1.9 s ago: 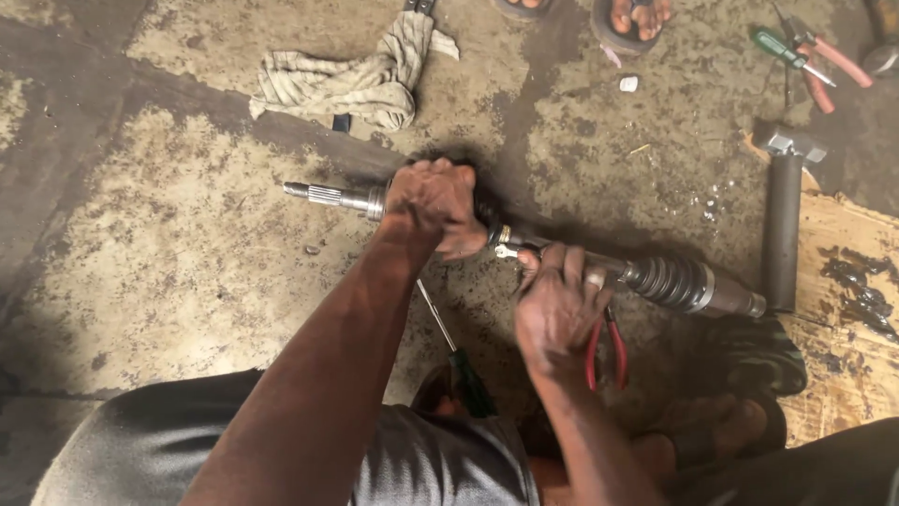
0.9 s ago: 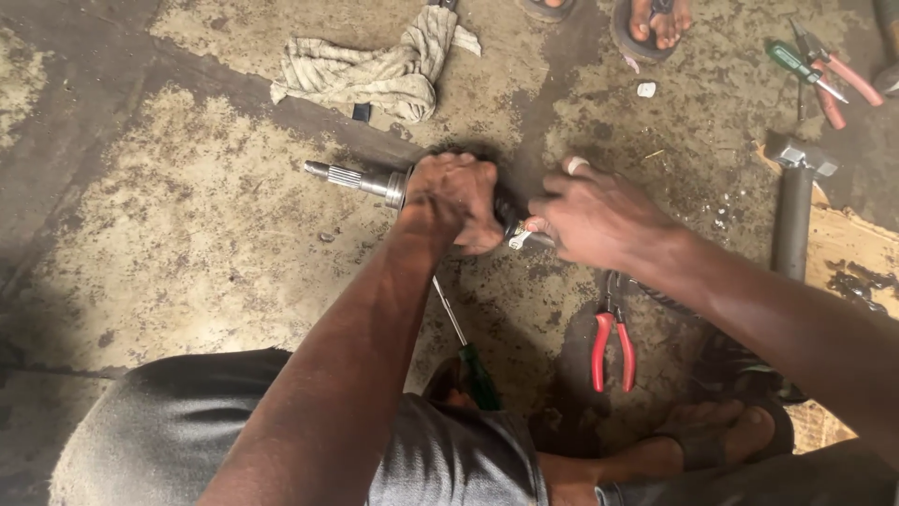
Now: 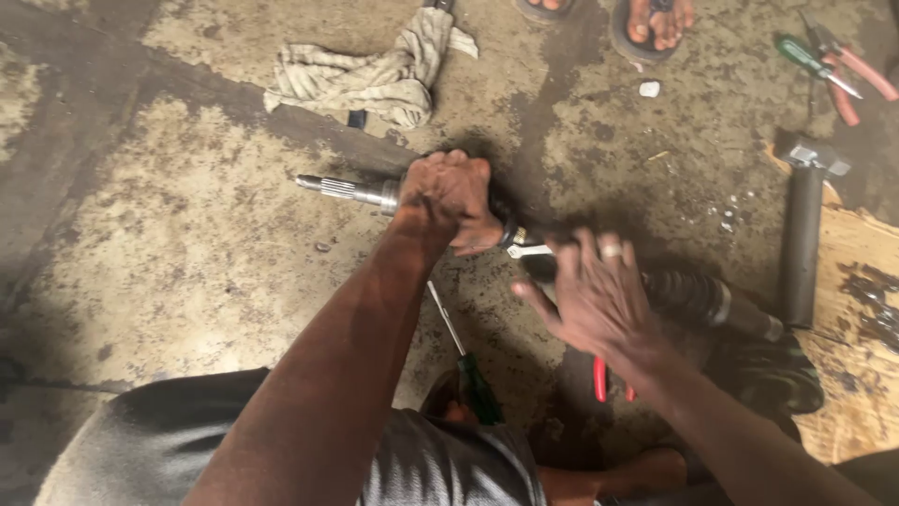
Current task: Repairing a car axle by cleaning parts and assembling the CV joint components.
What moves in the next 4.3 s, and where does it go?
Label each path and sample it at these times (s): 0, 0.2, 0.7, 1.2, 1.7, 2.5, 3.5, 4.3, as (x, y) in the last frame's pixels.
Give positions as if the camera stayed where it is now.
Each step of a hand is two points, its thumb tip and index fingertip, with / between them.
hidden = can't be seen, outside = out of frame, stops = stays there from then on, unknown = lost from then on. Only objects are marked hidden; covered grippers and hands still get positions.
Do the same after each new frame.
small silver wrench: (542, 250) (542, 248) (537, 259) (562, 239) (550, 229) (544, 235) (543, 253) (534, 225)
left hand: (456, 241)/(462, 200) (455, 239)/(463, 196) (453, 259)/(456, 216) (482, 266)/(458, 217) (481, 260)/(458, 224) (469, 242)/(463, 222) (477, 249)/(468, 208) (522, 276)/(468, 228)
right hand: (517, 284)/(564, 249) (515, 292)/(566, 257) (566, 279)/(556, 252) (573, 230)/(570, 231) (574, 217)/(565, 205) (526, 282)/(572, 233) (537, 277)/(575, 264) (532, 208)/(549, 225)

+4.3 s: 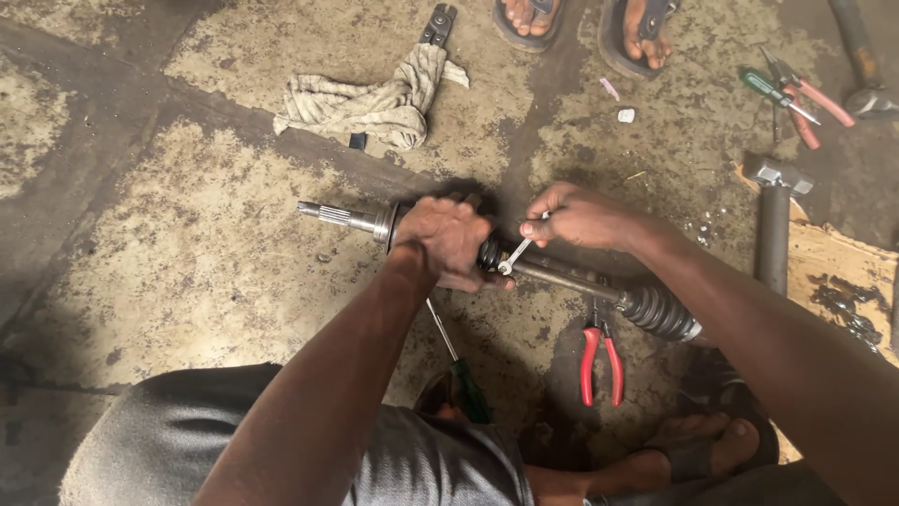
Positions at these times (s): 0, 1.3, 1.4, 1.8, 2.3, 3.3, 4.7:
small silver wrench: (524, 245) (533, 276) (530, 279) (523, 301) (534, 262) (522, 242) (532, 278)
left hand: (511, 295)/(460, 247) (488, 287)/(449, 255) (474, 279)/(452, 251) (473, 269)/(463, 241) (501, 265)/(459, 244) (506, 279)/(459, 234) (476, 278)/(454, 239)
right hand: (522, 228)/(539, 245) (535, 287)/(567, 276) (540, 287)/(566, 284) (543, 320)/(554, 325) (542, 257)/(539, 276) (525, 238)/(527, 236) (547, 292)/(563, 272)

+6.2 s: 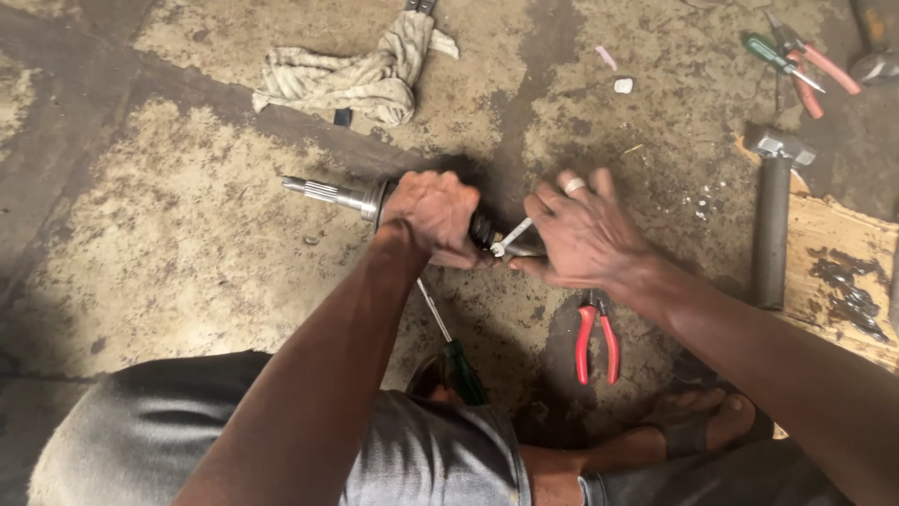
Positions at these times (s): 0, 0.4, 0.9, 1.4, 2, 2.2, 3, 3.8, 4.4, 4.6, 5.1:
small silver wrench: (520, 229) (524, 239) (529, 252) (543, 221) (538, 229) (528, 229) (521, 227) (527, 238) (530, 248) stops
left hand: (490, 264)/(449, 224) (485, 264)/(452, 218) (472, 257)/(451, 222) (488, 259)/(449, 227) (490, 266)/(452, 219) (491, 268)/(449, 226) (496, 272)/(450, 224) (495, 270)/(449, 234) (488, 259)/(444, 230) (482, 261)/(443, 234) (499, 272)/(451, 228)
right hand: (520, 265)/(538, 197) (525, 265)/(556, 216) (532, 267)/(565, 260) (550, 221)/(563, 250) (547, 235)/(535, 226) (540, 222)/(529, 216) (531, 227)/(521, 222) (547, 269)/(550, 217) (549, 270)/(573, 248) (549, 263)/(570, 235) (552, 268)/(574, 232)

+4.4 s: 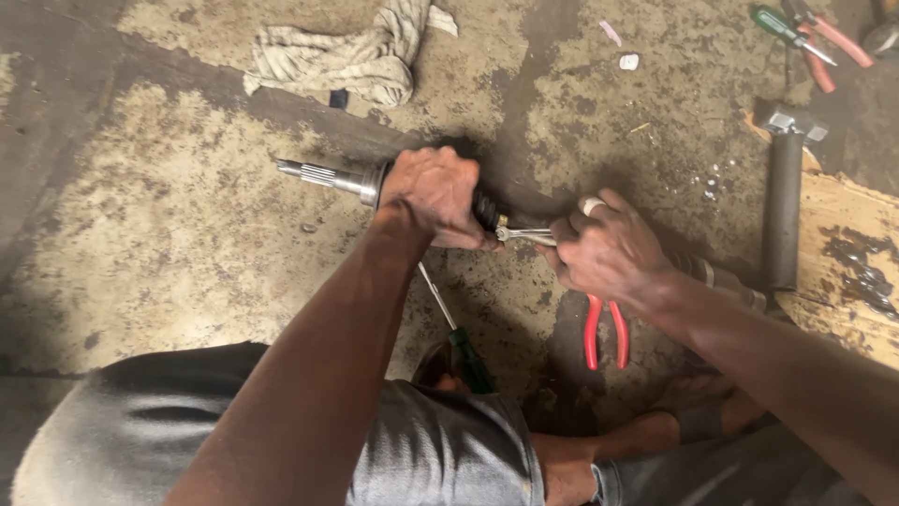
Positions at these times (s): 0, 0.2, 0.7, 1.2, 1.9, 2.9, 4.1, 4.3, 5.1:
CV axle shaft with black rubber boots: (523, 231) (522, 232) (523, 237) (529, 227) (508, 217) (504, 217) (504, 217) (504, 217) (505, 242)
small silver wrench: (531, 232) (530, 234) (536, 236) (536, 237) (567, 180) hidden hidden (581, 171) (581, 171)
navy and green striped cloth: hidden hidden hidden hidden hidden (527, 169) (548, 115) (435, 154) (429, 178)
left hand: (489, 243)/(444, 216) (484, 246)/(443, 219) (501, 256)/(451, 213) (479, 240)/(452, 208) (479, 249)/(471, 199) (451, 94)/(576, 160) (522, 117)/(500, 85) (386, 152)/(363, 116) (356, 224)/(371, 122)
right hand: (551, 254)/(574, 232) (550, 247)/(571, 219) (555, 252)/(575, 215) (562, 247)/(582, 225) (623, 172)/(617, 181) (527, 157)/(553, 139) (574, 94)/(575, 65) (469, 117)/(444, 99) (423, 177)/(438, 141)

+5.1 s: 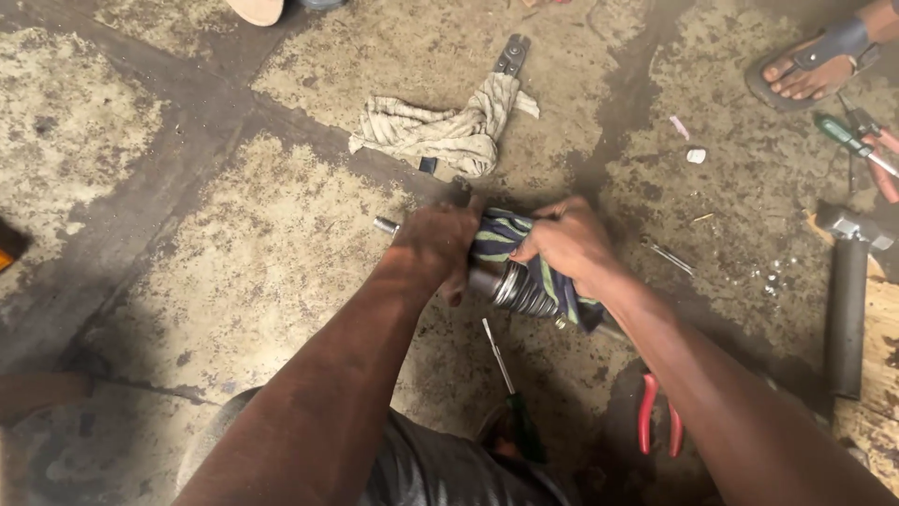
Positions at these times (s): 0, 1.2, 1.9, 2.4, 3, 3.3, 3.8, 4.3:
CV axle shaft with black rubber boots: (597, 327) (593, 329) (590, 322) (590, 319) (581, 343) (580, 356) (580, 354) (585, 365)
navy and green striped cloth: (523, 253) (510, 255) (504, 224) (498, 255) (568, 213) (502, 255) (506, 241) (513, 234)
left hand: (451, 292)/(476, 197) (460, 291)/(475, 261) (460, 298)/(472, 252) (454, 286)/(465, 250) (447, 311)/(462, 267) (446, 330)/(469, 293) (453, 333)/(475, 293) (440, 335)/(468, 283)
right hand: (519, 253)/(534, 218) (504, 286)/(508, 261) (519, 251)/(527, 232) (502, 271)/(518, 260) (588, 216)/(586, 219) (498, 300)/(495, 293) (497, 285)/(501, 281) (499, 286)/(503, 282)

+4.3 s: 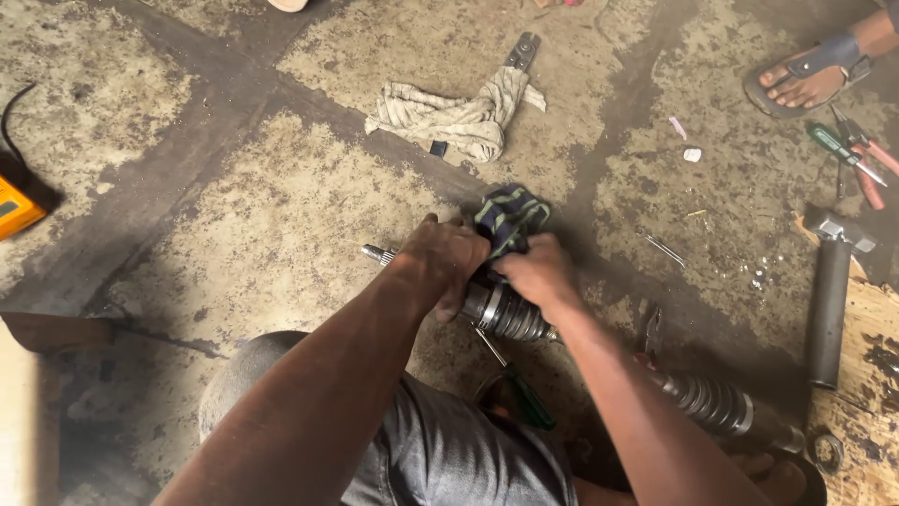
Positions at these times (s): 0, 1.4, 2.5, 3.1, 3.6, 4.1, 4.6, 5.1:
navy and green striped cloth: (511, 221) (515, 247) (631, 235) (627, 251) (628, 251) (633, 259) (737, 277) outside
left hand: (439, 314)/(467, 266) (432, 306)/(458, 269) (584, 281)/(586, 271) (596, 276)/(604, 271) (594, 260)/(601, 265) (586, 237)/(579, 243) (552, 297)/(569, 282) (643, 353)/(624, 306)
right hand: (496, 269)/(500, 267) (503, 288)/(524, 287) (676, 226)/(635, 217) (666, 246)/(620, 232) (662, 238)/(610, 237) (669, 245)/(647, 233) (797, 283)/(785, 274) outside

